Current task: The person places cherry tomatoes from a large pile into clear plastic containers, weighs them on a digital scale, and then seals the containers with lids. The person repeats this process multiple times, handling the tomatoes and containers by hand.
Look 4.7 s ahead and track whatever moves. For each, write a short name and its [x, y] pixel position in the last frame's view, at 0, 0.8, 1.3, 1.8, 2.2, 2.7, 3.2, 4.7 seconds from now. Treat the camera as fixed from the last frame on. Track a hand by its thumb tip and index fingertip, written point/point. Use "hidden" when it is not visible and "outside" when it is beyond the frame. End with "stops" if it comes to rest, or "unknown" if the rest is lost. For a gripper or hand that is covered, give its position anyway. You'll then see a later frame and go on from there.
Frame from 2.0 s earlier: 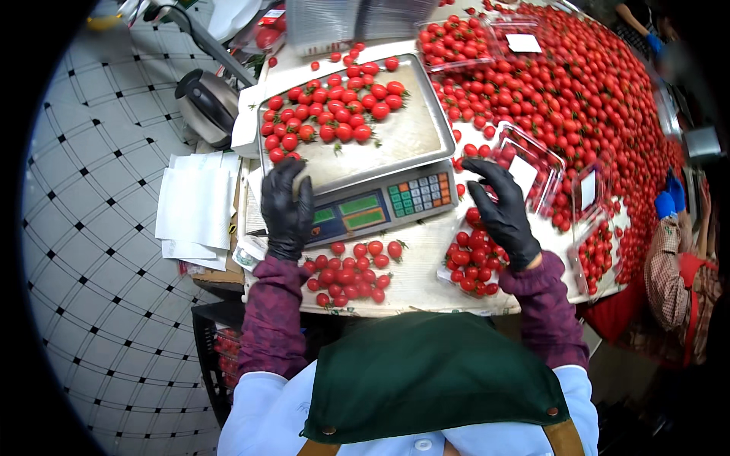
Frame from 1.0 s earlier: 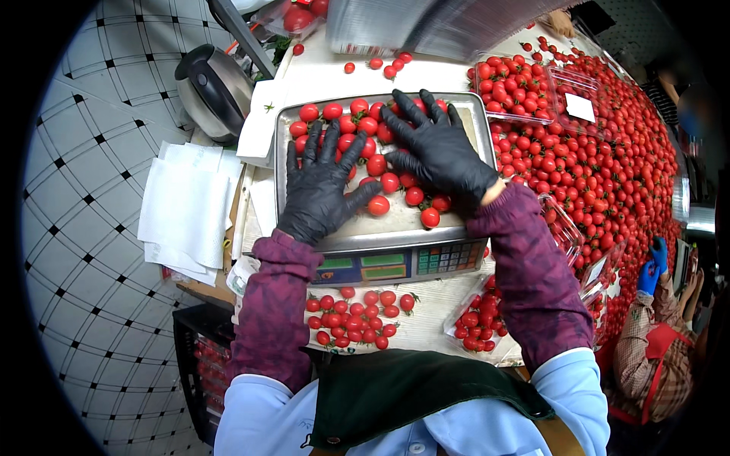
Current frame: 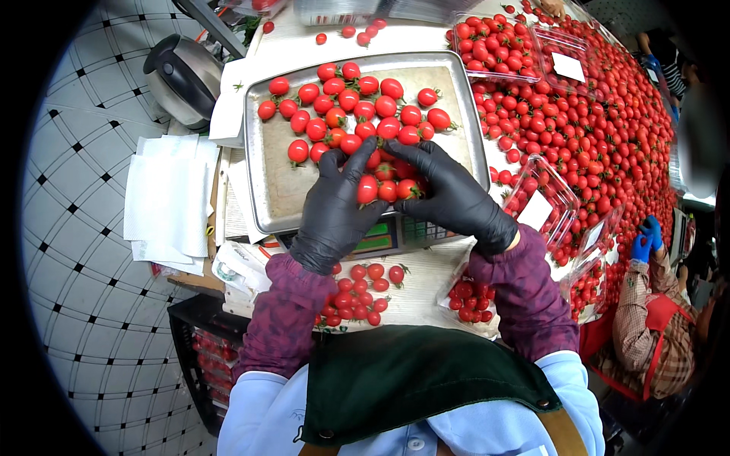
handful of cherry tomatoes: [388, 179] [493, 300] [487, 291] [474, 291] [483, 290] hidden hidden hidden
handful of cherry tomatoes: hidden hidden hidden hidden hidden [356, 133] [365, 167] [485, 279]
left hand: [386, 206]/[371, 140] [473, 306]/[494, 280] [470, 289]/[489, 268] [447, 291]/[469, 280] [410, 201]/[423, 171] [361, 168]/[352, 112] [365, 199]/[343, 131] [371, 214]/[378, 188]
right hand: [405, 202]/[391, 147] [497, 311]/[508, 280] [489, 312]/[502, 284] [481, 289]/[489, 271] [509, 277]/[526, 262] [385, 164]/[385, 105] [393, 193]/[382, 125] [504, 293]/[512, 267]

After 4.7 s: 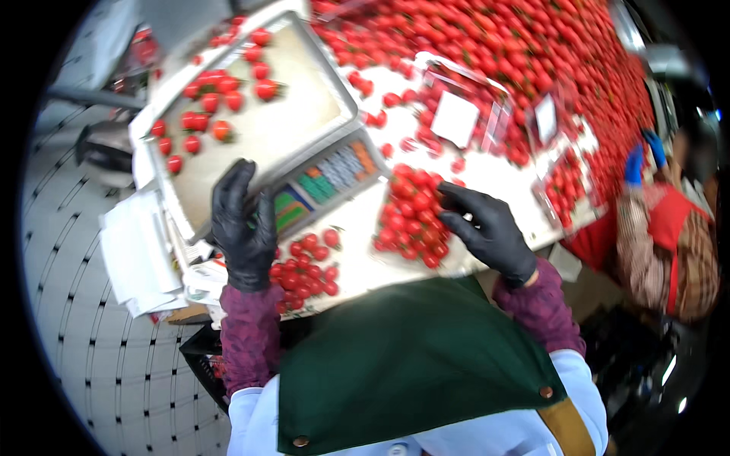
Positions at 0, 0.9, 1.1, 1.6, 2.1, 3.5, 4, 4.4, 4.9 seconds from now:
handful of cherry tomatoes: [203, 123] [226, 130] [239, 126] [313, 146] [425, 217] hidden hidden hidden hidden
handful of cherry tomatoes: hidden [220, 81] [220, 81] [220, 81] [220, 81] [413, 188] [429, 219] hidden hidden
left hand: [261, 190]/[248, 165] [247, 172]/[193, 115] [262, 150]/[226, 94] [334, 178]/[293, 106] [394, 254]/[404, 224] [414, 214]/[403, 141] [388, 260]/[396, 230] [393, 237]/[395, 216] [370, 249]/[366, 226]
right hand: [444, 220]/[444, 187] [282, 130]/[252, 66] [268, 136]/[232, 93] [339, 178]/[308, 110] [458, 244]/[452, 212] [426, 214]/[413, 145] [468, 243]/[473, 214] [473, 220]/[478, 210] [481, 188]/[474, 177]

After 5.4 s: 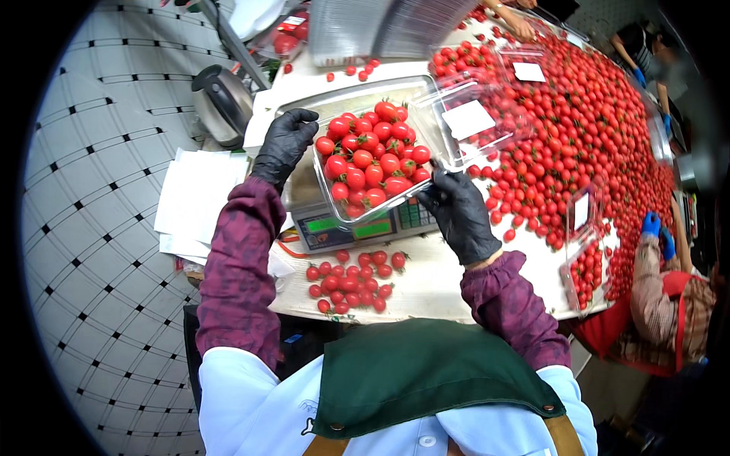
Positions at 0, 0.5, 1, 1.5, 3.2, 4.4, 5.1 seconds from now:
clear plastic clamshell container: [374, 160] [359, 144] [359, 141] [365, 136] [370, 128] [380, 140] [380, 140]
left hand: [316, 124]/[317, 117] [264, 124]/[266, 121] [304, 116]/[313, 105] [344, 167]/[339, 140] [321, 137]/[309, 135] [351, 194]/[350, 181] [300, 287]/[304, 276]
right hand: [441, 175]/[435, 167] [474, 194]/[457, 191] [468, 138]/[458, 139] [425, 28]/[420, 23] [440, 90]/[437, 84] [449, 134]/[464, 113] [275, 270]/[282, 271]

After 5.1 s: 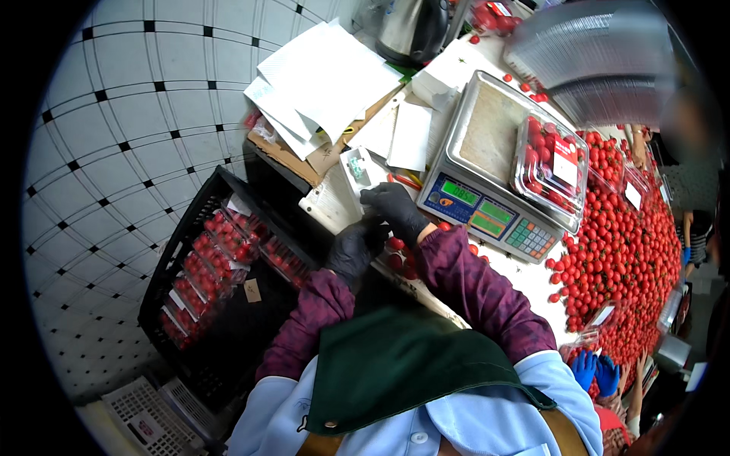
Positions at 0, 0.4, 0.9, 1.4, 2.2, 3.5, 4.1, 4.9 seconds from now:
clear plastic clamshell container: [551, 166] [551, 166] [551, 166] [548, 166] [568, 142] [207, 296] [235, 267] hidden
piece of clear tape: [365, 203] [395, 303] [446, 280] [491, 255] [544, 164] hidden hidden hidden
left hand: [375, 227]/[383, 220] [356, 210]/[377, 214] [383, 203]/[385, 196] [536, 137]/[541, 102] [569, 133]/[570, 119] [207, 307]/[167, 274] [246, 236]/[232, 228] [587, 126]/[580, 132]
right hand: [362, 196]/[364, 201] [399, 322]/[394, 316] [420, 316]/[417, 313] [495, 258]/[492, 254] [549, 162]/[538, 171] [495, 279]/[487, 282] [515, 288]/[512, 285] [608, 183]/[602, 185]

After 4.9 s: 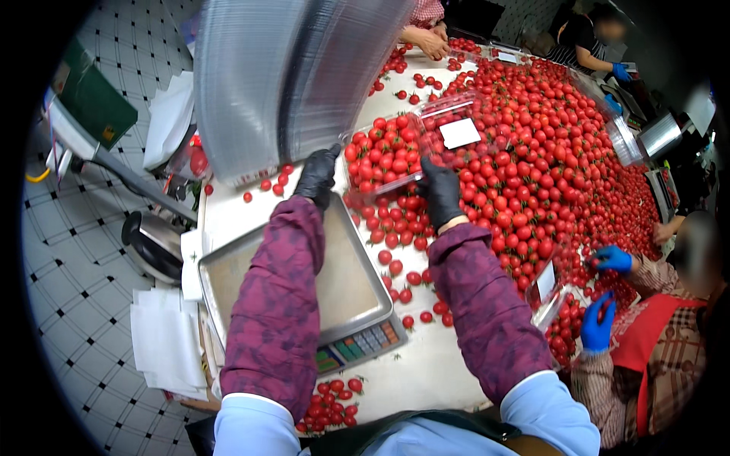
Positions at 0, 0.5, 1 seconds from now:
clear plastic clamshell container full of tomatoes: [386, 154] [417, 152] [314, 229]
left hand: [337, 146]/[341, 157] [370, 145]/[365, 146] [280, 265]/[248, 242]
right hand: [423, 158]/[422, 165] [458, 167]/[466, 157] [388, 201]/[371, 186]

